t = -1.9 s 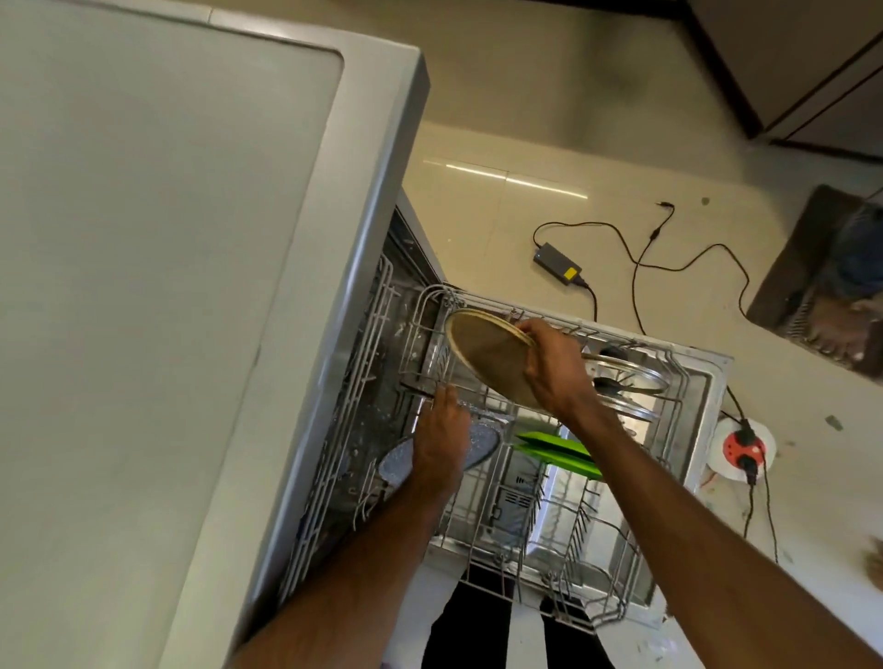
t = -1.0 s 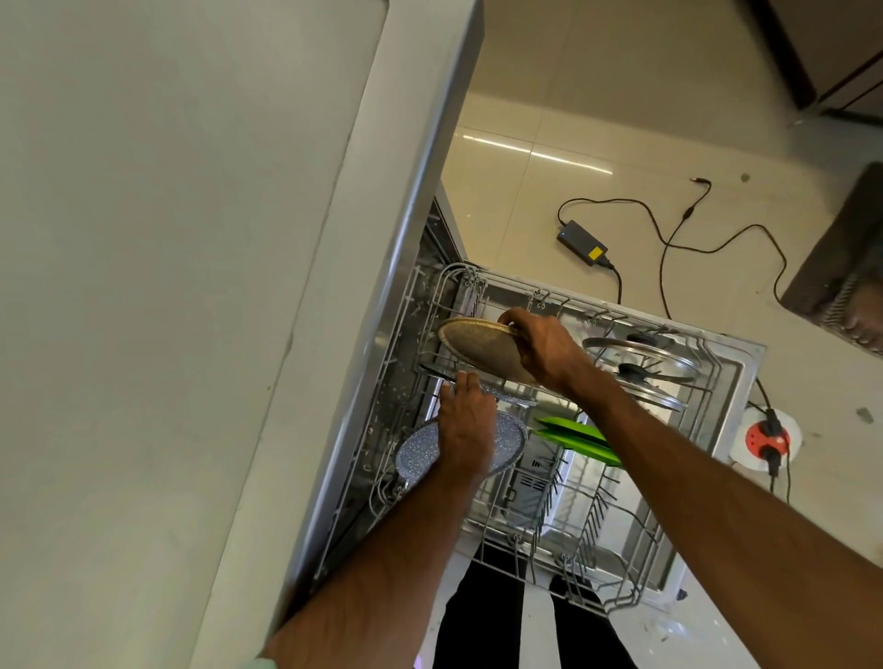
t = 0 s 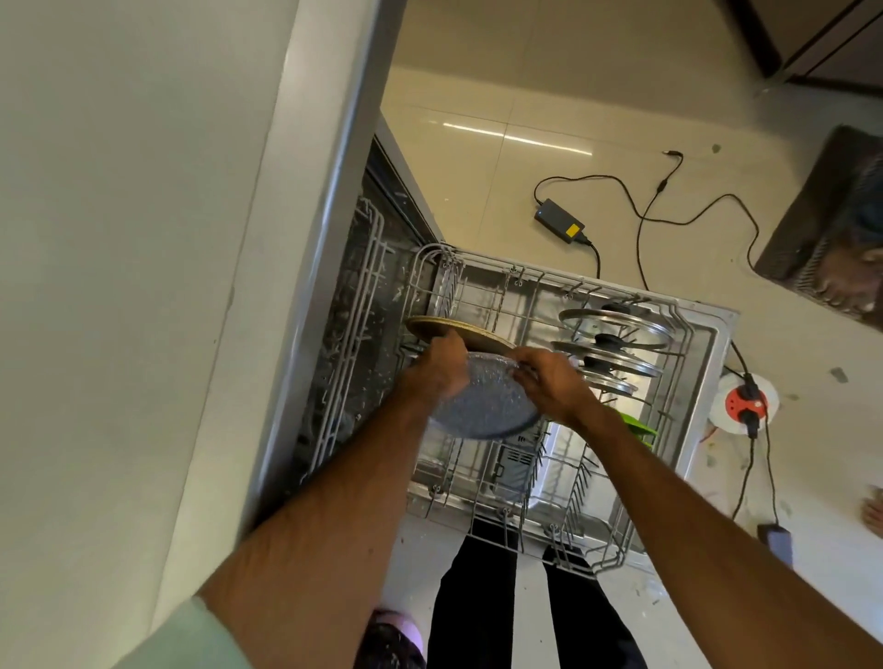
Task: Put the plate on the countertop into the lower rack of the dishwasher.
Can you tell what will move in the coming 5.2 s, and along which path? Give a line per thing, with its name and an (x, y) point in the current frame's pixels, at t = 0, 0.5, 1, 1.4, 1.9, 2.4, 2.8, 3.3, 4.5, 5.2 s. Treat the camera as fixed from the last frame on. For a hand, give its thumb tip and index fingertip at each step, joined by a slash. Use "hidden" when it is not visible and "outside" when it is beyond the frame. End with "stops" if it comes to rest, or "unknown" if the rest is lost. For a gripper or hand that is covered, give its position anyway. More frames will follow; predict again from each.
tan plate with gold rim: (462, 331) (476, 345) (462, 356) (460, 355) (462, 353) (464, 353) (463, 356) (461, 354) (473, 330) (473, 330)
grey speckled plate: (486, 396) (558, 280) (487, 314) (462, 314) (472, 331) (478, 331) (478, 332) (472, 337) (476, 324) (476, 324)
left hand: (460, 367)/(456, 350) (439, 357)/(446, 325) (436, 363)/(437, 338) (438, 366)/(437, 340) (439, 372)/(439, 334) (440, 372)/(439, 332) (436, 368)/(438, 336) (443, 365)/(442, 347) (456, 443)/(438, 391) outside
right hand: (513, 367)/(508, 369) (610, 259)/(603, 257) (527, 308)/(505, 289) (500, 311)/(480, 290) (487, 325)/(477, 297) (506, 336)/(504, 323) (515, 341)/(513, 337) (499, 338)/(496, 322) (529, 410)/(513, 400) outside

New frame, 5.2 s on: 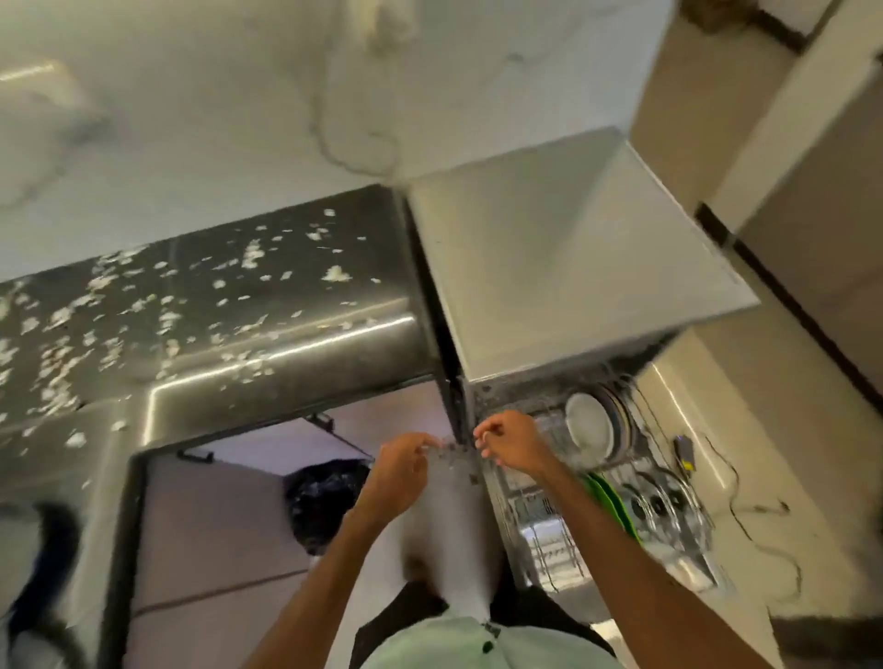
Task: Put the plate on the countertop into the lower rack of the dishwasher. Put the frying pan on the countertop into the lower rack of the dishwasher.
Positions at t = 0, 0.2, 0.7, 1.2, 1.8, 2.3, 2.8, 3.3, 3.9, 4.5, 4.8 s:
lavender plastic plate: hidden outside outside outside outside outside outside outside outside (402, 424) (524, 416)
teal plastic plate: hidden outside outside outside outside outside outside outside (114, 394) (504, 472) (586, 480)
left hand: (414, 460)/(434, 450) (313, 480)/(334, 468) (26, 656)/(58, 621) outside outside outside outside outside outside (375, 386)/(366, 396) (501, 360)/(502, 374)
right hand: (493, 442)/(478, 447) (400, 434)/(384, 445) (112, 566)/(106, 560) (25, 606)/(18, 611) outside outside outside outside (11, 352)/(34, 384) (519, 429)/(528, 448) (631, 457)/(631, 465)

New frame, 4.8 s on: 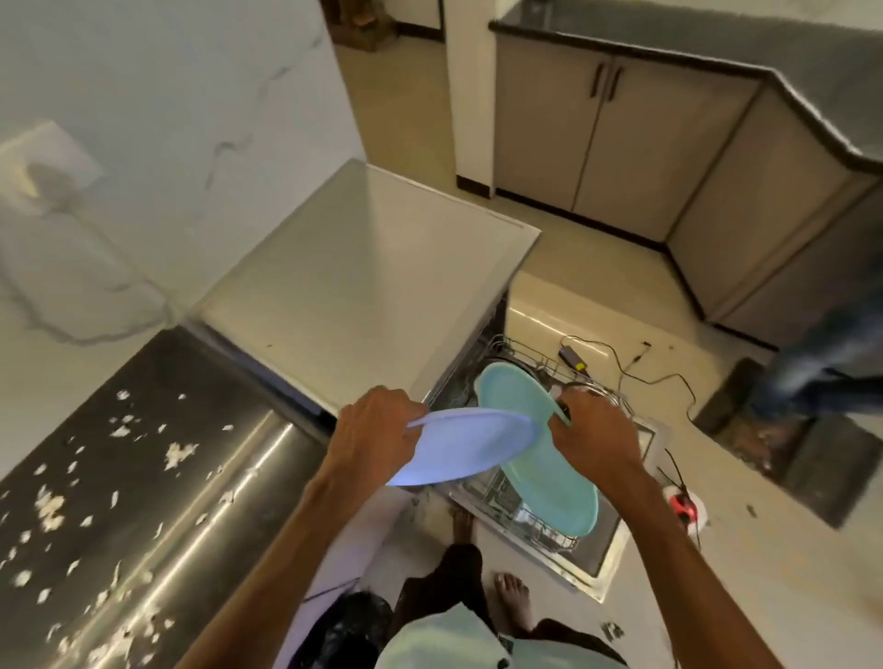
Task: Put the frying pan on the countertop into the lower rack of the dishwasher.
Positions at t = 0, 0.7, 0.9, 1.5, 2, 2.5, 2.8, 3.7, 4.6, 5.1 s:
lavender plastic plate: (458, 444) (538, 362) (525, 373) (517, 395) (517, 392) (515, 390) (514, 389) (515, 389) (528, 379) (574, 341)
teal plastic plate: (538, 455) (586, 364) (585, 368) (568, 345) (557, 336) (533, 339) (526, 340) (515, 346) (525, 357) (522, 364)
left hand: (407, 418)/(416, 428) (516, 349)/(519, 355) (517, 358)/(519, 358) (525, 386)/(528, 382) (524, 386)/(525, 384) (524, 387)/(525, 385) (524, 388)/(525, 385) (526, 387)/(525, 383) (527, 374)/(523, 379) (530, 345)/(522, 333)
right hand: (556, 416)/(560, 421) (607, 376)/(610, 375) (610, 380)/(612, 380) (594, 357)/(590, 352) (585, 343)/(579, 338) (556, 342)/(549, 342) (548, 343)/(540, 338) (531, 362)/(524, 342) (536, 378)/(536, 379) (594, 335)/(595, 340)

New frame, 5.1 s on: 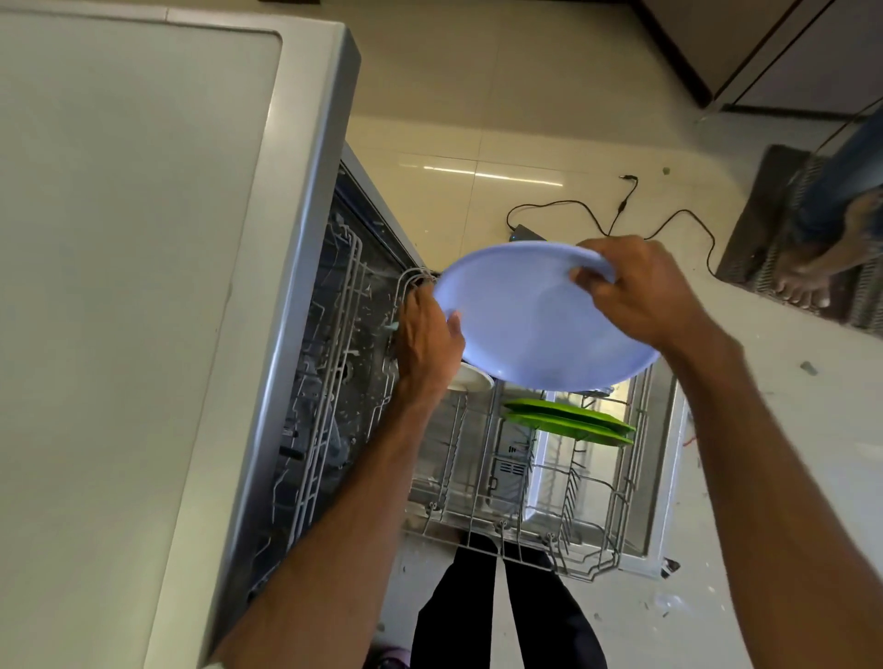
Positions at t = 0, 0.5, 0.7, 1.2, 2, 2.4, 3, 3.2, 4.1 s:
lavender plastic plate: (544, 316) (512, 286) (479, 305) (460, 292) (441, 299) (451, 300) (436, 309) (443, 308) (431, 326)
teal plastic plate: (453, 345) (452, 354) (450, 353) (455, 341) (451, 347) (448, 348) (448, 348) (451, 347) (431, 338)
left hand: (454, 313)/(432, 291) (445, 375)/(445, 344) (434, 378)/(443, 348) (439, 352)/(447, 325) (438, 366)/(444, 332) (436, 366)/(443, 334) (441, 364)/(444, 333) (440, 361)/(444, 332) (424, 353)/(397, 328)
right hand: (582, 272)/(585, 278) (562, 274)/(546, 268) (524, 295)/(503, 289) (507, 289)/(488, 286) (481, 298)/(458, 284) (489, 286)/(472, 284) (479, 300)/(459, 296) (477, 292)/(455, 284) (457, 336)/(453, 312)

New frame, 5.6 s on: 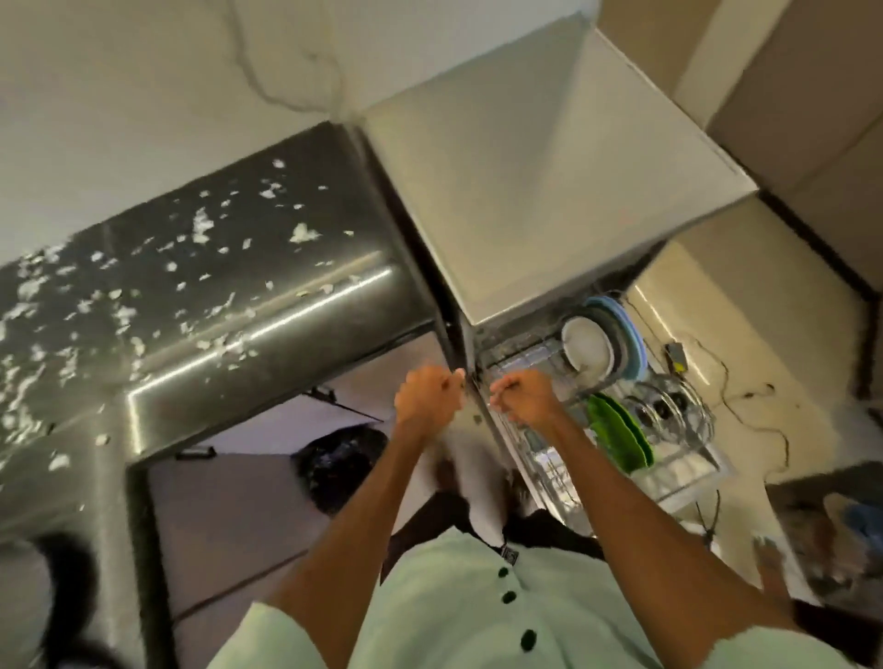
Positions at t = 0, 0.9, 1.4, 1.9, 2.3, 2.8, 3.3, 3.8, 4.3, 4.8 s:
small blue frying pan with black handle: (25, 600) (25, 600) (22, 602) (12, 461) (161, 369) (412, 376) (536, 382) (568, 367) (551, 371) (527, 357)
left hand: (462, 367)/(446, 400) outside (53, 667)/outside (8, 596)/(25, 605) (38, 461)/(87, 460) (365, 402)/(365, 361) (493, 409)/(506, 379) (533, 380)/(539, 355) (521, 373)/(524, 366) (514, 368)/(512, 357)
right hand: (501, 399)/(492, 401) outside/(11, 605) (8, 633)/(4, 646) outside (151, 393)/(149, 387) (439, 378)/(417, 347) (591, 383)/(565, 395) (596, 359)/(591, 358) (566, 377)/(561, 370) (541, 356)/(538, 350)

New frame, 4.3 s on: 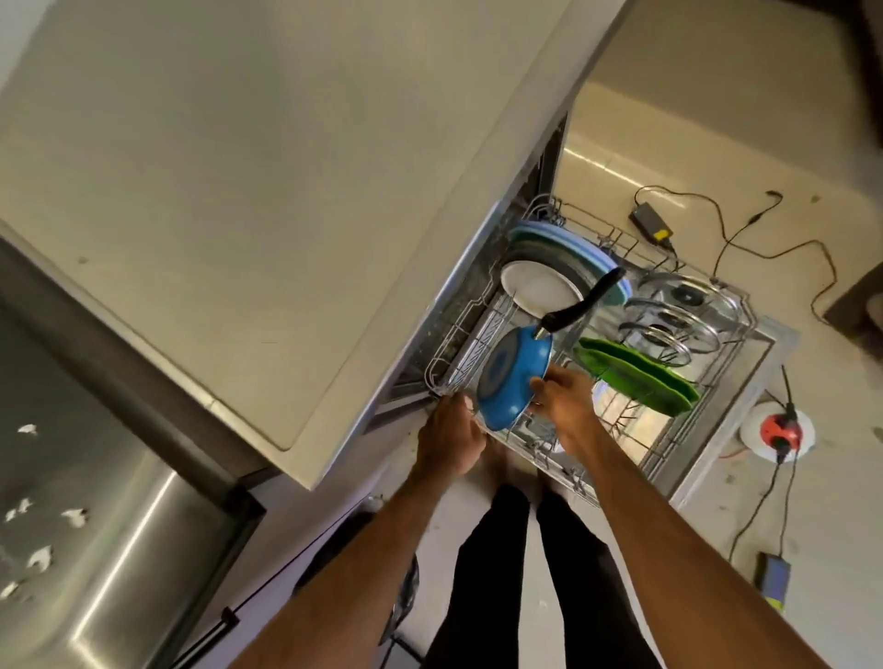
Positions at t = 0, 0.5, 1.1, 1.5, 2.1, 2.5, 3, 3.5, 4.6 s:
small blue frying pan with black handle: (513, 375) (477, 354) (464, 338) (467, 325) (476, 320) (481, 326) (487, 334) stops
left hand: (471, 423)/(471, 405) (464, 398)/(455, 380) (470, 373)/(443, 352) (468, 358)/(454, 337) (482, 351)/(469, 328) (497, 358)/(475, 332) (501, 362)/(488, 339) (493, 354)/(474, 329) (494, 363)/(485, 339)
right hand: (535, 389)/(524, 382) (491, 358)/(482, 354) (471, 338)/(470, 334) (472, 321)/(473, 319) (483, 322)/(486, 315) (500, 328)/(493, 317) (510, 322)/(507, 320) (509, 328)/(503, 334) (537, 366)/(536, 366)

